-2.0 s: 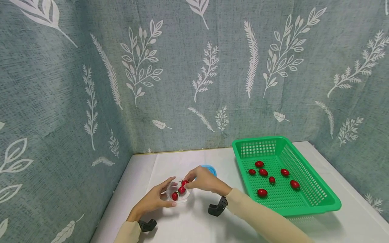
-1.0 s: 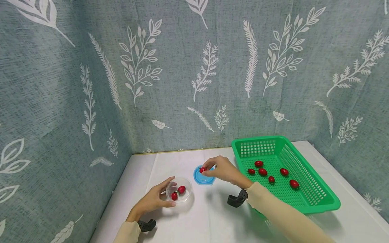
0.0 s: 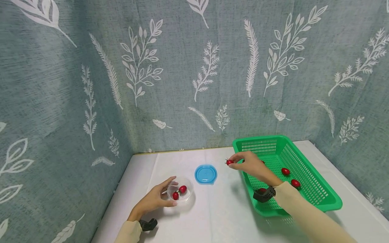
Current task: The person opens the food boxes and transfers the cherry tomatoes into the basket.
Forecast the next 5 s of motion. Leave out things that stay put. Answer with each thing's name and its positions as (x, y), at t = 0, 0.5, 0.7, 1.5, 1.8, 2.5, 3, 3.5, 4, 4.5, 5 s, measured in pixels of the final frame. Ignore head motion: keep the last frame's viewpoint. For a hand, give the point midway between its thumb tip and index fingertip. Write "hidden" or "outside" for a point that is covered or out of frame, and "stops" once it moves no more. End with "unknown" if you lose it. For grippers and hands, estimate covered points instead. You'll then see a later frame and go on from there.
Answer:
small red cherry tomato: (230, 162) (245, 161) (249, 162) (260, 167) (261, 169) (277, 191) stops
right hand: (223, 164) (237, 162) (242, 162) (252, 168) (254, 169) (240, 164) (220, 165) (203, 171) (188, 180) (177, 190) (176, 192)

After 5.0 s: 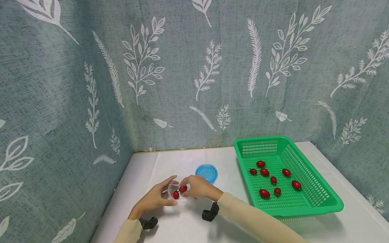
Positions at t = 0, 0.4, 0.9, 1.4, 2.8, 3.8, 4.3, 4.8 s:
plump red cherry tomato: (183, 189) (183, 190) (183, 196) (183, 195) (181, 187) (197, 174) (208, 169) (220, 166)
right hand: (176, 191) (177, 191) (177, 196) (176, 196) (176, 189) (191, 175) (201, 171) (214, 167)

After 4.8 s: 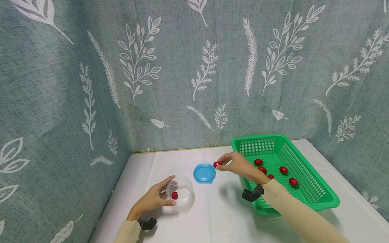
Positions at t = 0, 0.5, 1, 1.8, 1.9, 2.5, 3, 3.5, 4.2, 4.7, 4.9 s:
plump red cherry tomato: (218, 165) (231, 161) (242, 161) (256, 164) (258, 165) (256, 183) stops
right hand: (212, 166) (224, 163) (236, 161) (249, 165) (251, 166) (253, 168) (242, 164) (224, 163) (202, 171) (186, 180) (181, 183)

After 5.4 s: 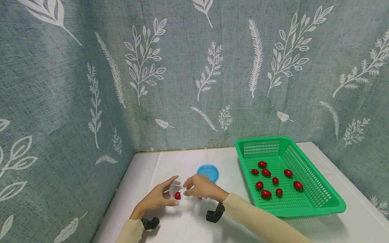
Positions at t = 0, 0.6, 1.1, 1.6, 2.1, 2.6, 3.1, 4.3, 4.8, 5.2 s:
small red cherry tomato: (177, 196) (177, 196) (177, 196) (178, 197) (179, 195) (183, 192) (185, 187) (205, 172) (217, 170) (227, 167)
right hand: (179, 190) (177, 195) (174, 195) (173, 196) (174, 197) (177, 193) (180, 188) (200, 173) (211, 170) (222, 167)

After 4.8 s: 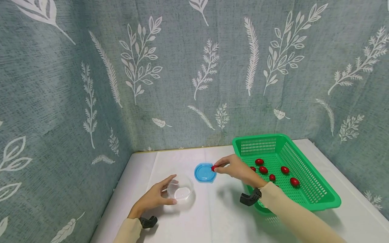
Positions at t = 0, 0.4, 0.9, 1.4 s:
small red cherry tomato: (215, 168) (225, 165) (240, 164) (256, 166)
right hand: (209, 168) (219, 165) (234, 164) (250, 166)

